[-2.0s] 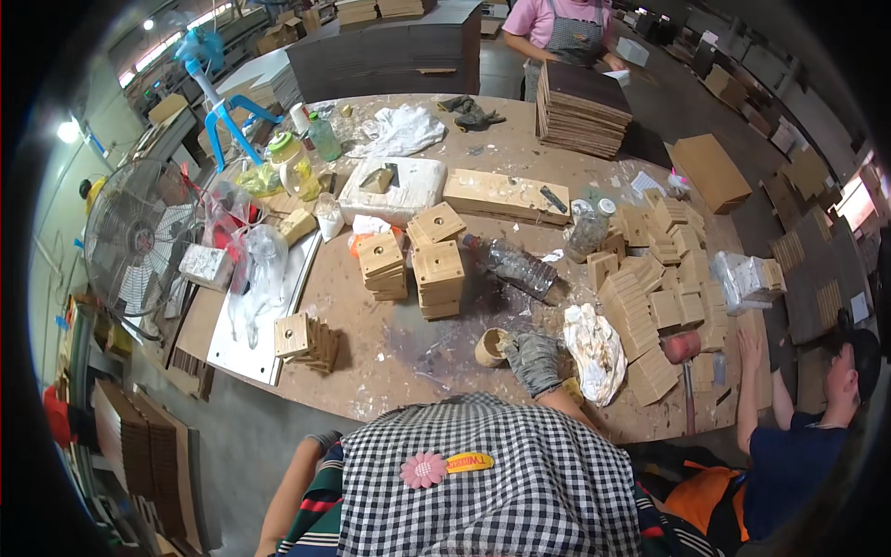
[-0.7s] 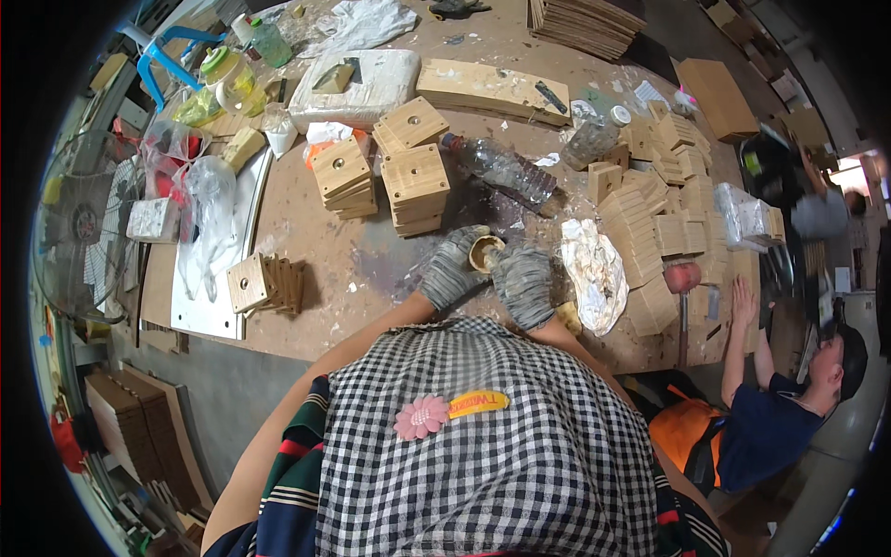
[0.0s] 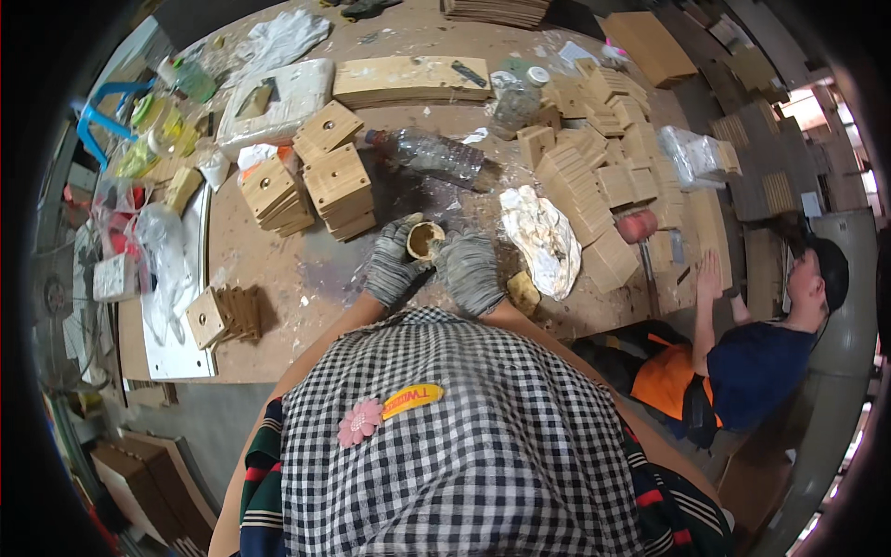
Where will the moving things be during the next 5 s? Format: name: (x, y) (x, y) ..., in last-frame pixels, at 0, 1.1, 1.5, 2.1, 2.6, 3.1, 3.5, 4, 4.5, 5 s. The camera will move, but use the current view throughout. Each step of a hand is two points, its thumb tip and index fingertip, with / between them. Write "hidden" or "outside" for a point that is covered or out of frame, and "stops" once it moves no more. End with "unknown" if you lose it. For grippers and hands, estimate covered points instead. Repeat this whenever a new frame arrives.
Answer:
flat wooden spatula stick: (434, 246) (464, 218) (477, 231) (479, 211) (427, 229) (436, 218) (429, 241) (422, 235) (420, 245) (424, 249)
yellow sponge: (523, 291) (473, 272) (480, 257) (433, 250) (391, 233) (393, 239) (393, 250) (407, 248) (397, 250) (394, 257)
left hand: (436, 259)/(421, 221) (459, 297)/(474, 279) (517, 295)/(517, 273) (438, 279)/(431, 226) (411, 252)/(387, 210) (410, 257)/(386, 217) (406, 265)/(387, 228) (415, 264)/(394, 233) (407, 264)/(389, 234) (408, 275)/(390, 240)
right hand: (439, 249)/(449, 250) (481, 236)/(472, 232) (497, 254)/(492, 240) (507, 224)/(496, 223) (461, 239)/(452, 213) (463, 227)/(452, 218) (464, 253)/(451, 238) (456, 242)/(444, 234) (445, 244)/(440, 243) (448, 245)/(445, 242)

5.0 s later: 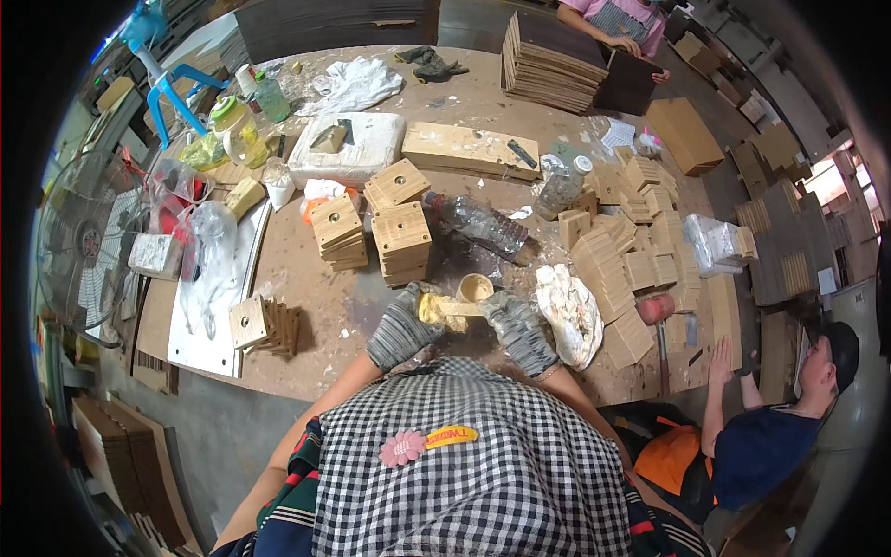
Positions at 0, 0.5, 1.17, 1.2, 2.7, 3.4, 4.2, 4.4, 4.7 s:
flat wooden spatula stick: (465, 309) (464, 307) (459, 304) (456, 304) (459, 314) (480, 293) stops
yellow sponge: (440, 311) (436, 300) (433, 299) (431, 300) (426, 318) (385, 307) (387, 307) (388, 307) (380, 309)
left hand: (448, 328)/(436, 295) (446, 320)/(432, 287) (443, 321)/(432, 282) (442, 320)/(431, 281) (431, 333)/(424, 299) (398, 319)/(376, 295) (407, 321)/(405, 302) (405, 322)/(391, 294) (397, 322)/(379, 294)
right hand: (487, 309)/(484, 306) (482, 321)/(475, 295) (484, 334)/(474, 315) (484, 333)/(474, 314) (471, 352)/(471, 318) (493, 292)/(494, 288) (490, 254)/(505, 224) (475, 280)/(496, 234) (461, 304)/(471, 270)

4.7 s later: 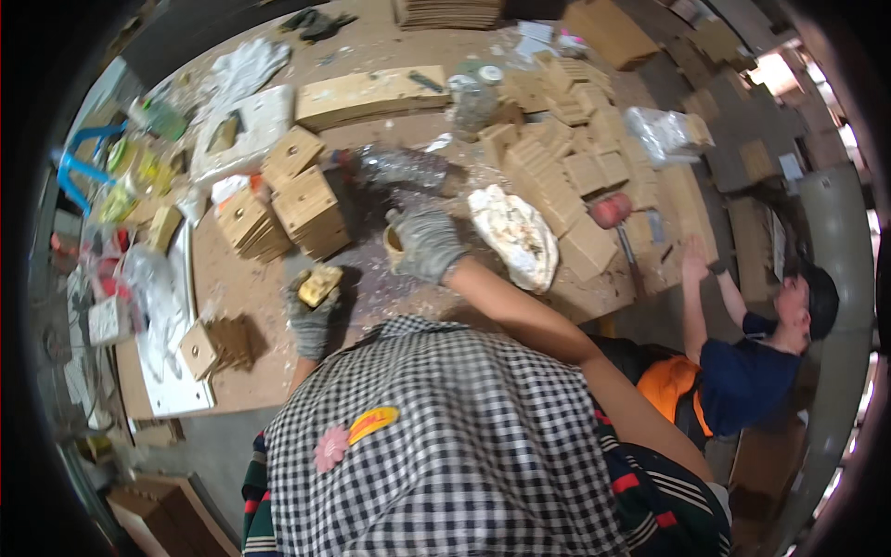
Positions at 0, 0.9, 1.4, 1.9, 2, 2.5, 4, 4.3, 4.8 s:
small tan cup of filler paste: (397, 246) (411, 178) (411, 178) (411, 178) (411, 178) hidden hidden hidden hidden
yellow sponge: (319, 285) (324, 280) (322, 281) (328, 284) (328, 282) (324, 281) (271, 293) (327, 296) (326, 299)
clear plastic bottle with blue cap: (401, 168) (391, 153) (404, 112) (448, 128) (445, 132) (429, 147) (460, 133) stops
left hand: (339, 293)/(314, 270) (343, 289)/(324, 267) (338, 288)/(312, 270) (344, 292)/(318, 273) (343, 291)/(317, 272) (340, 288)/(317, 269) (283, 298)/(258, 291) (339, 307)/(312, 291) (340, 310)/(314, 293)
right hand: (398, 255)/(400, 216) (389, 145)/(375, 123) (391, 129)/(392, 107) (454, 115)/(480, 89) (440, 126)/(468, 93) (419, 153)/(439, 112) (458, 276)/(456, 264) (447, 270)/(457, 254) (438, 249)/(459, 243)

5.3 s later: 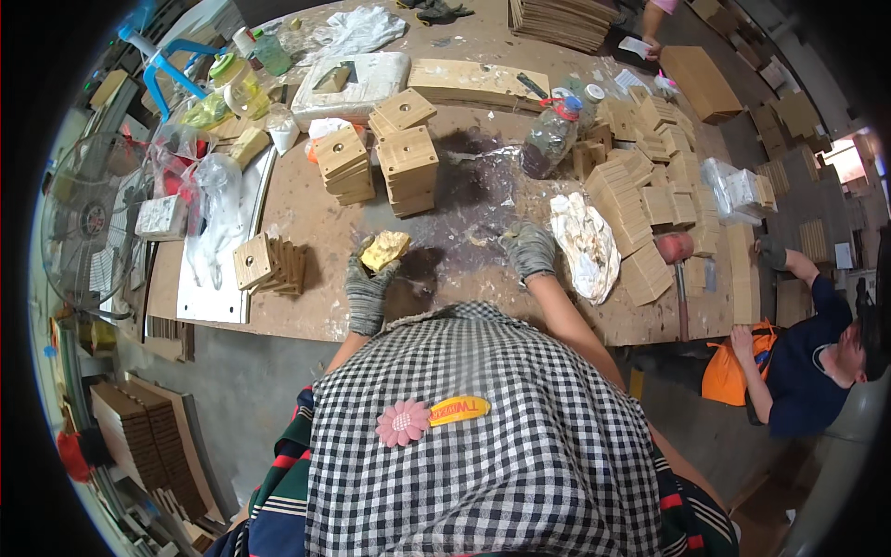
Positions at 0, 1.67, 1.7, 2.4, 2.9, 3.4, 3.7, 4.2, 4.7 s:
yellow sponge: (384, 249) (521, 204) (519, 205) (519, 197) (527, 162) (479, 206) (507, 182) (513, 192) (479, 213)
thin dark metal blade: (507, 242) (471, 83) stops
square wooden block with holes: (406, 150) (416, 150) (414, 150) (441, 179) (446, 177) (442, 172) (441, 179) (438, 183) (427, 192)
left hand: (396, 261)/(371, 240) (429, 179)/(408, 131) (418, 176)/(399, 128) (450, 213)/(429, 171) (440, 176)/(447, 165) (436, 175)/(445, 166) (438, 180)/(445, 168) (427, 178)/(430, 167) (416, 188)/(420, 178)
right hand: (506, 238)/(515, 236) (541, 206)/(509, 194) (541, 207)/(508, 194) (520, 214)/(506, 186) (549, 177)/(527, 151) (479, 242)/(491, 183) (497, 213)/(519, 163) (547, 200)/(515, 184) (476, 254)/(474, 210)

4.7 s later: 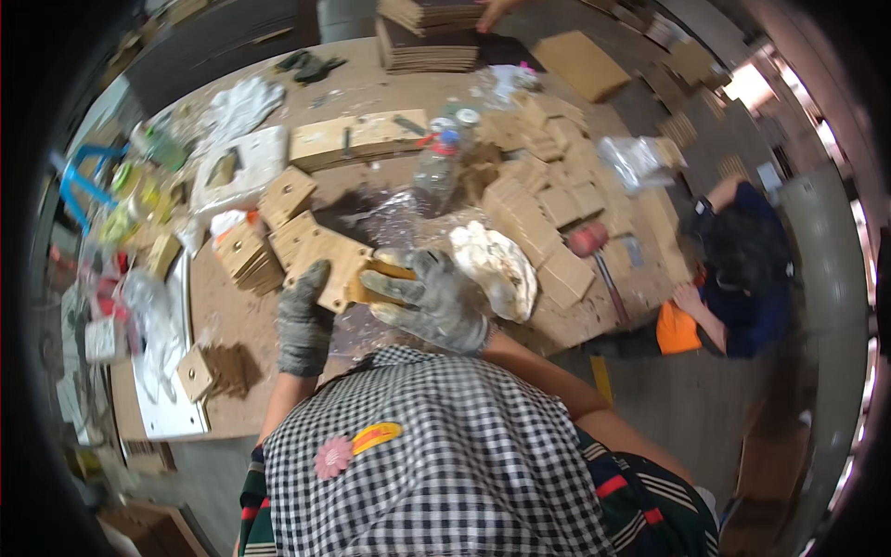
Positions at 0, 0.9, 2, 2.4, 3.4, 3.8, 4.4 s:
yellow sponge: (376, 283) (376, 246) (345, 259) (391, 230) (421, 307) stops
square wooden block with holes: (330, 269) (350, 278) (364, 276) (369, 270) (357, 266) (365, 273) (361, 279)
stained white rag: (496, 270) (496, 270) (496, 270) (496, 270) (498, 257) (353, 264) (342, 264)
left hand: (318, 269)/(322, 254) (340, 287)/(342, 263) (369, 285)/(362, 272) (368, 284)/(360, 269) (352, 284)/(350, 268) (370, 295)/(368, 290) (375, 297)/(368, 277)
right hand: (388, 317)/(375, 277) (407, 261)/(382, 233) (376, 273)/(359, 245) (412, 245)/(405, 222) (484, 259)/(489, 245) (371, 276)/(356, 250) (367, 272)/(366, 248)

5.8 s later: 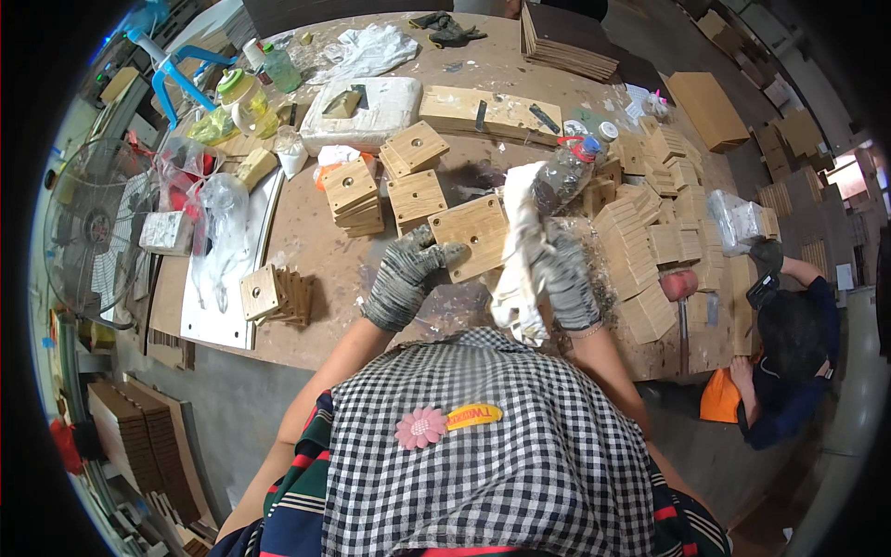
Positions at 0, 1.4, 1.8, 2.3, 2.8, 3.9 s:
yellow sponge: (506, 299) (506, 299) (503, 301) (527, 252) (497, 269) (472, 271)
square wooden block with holes: (471, 238) (437, 243) (445, 241) (453, 241) (458, 233) (450, 219)
stained white rag: (522, 253) (543, 256) (574, 276) stops
left hand: (458, 273)/(459, 239) (421, 238)/(425, 233) (431, 241)/(434, 233) (436, 240)/(439, 231) (446, 258)/(438, 232) (435, 252)/(434, 239)
right hand: (527, 240)/(521, 218) (548, 266)/(564, 244) (509, 312)/(507, 285) (549, 259)/(518, 244) (497, 300)/(497, 269) (477, 299)/(470, 265)

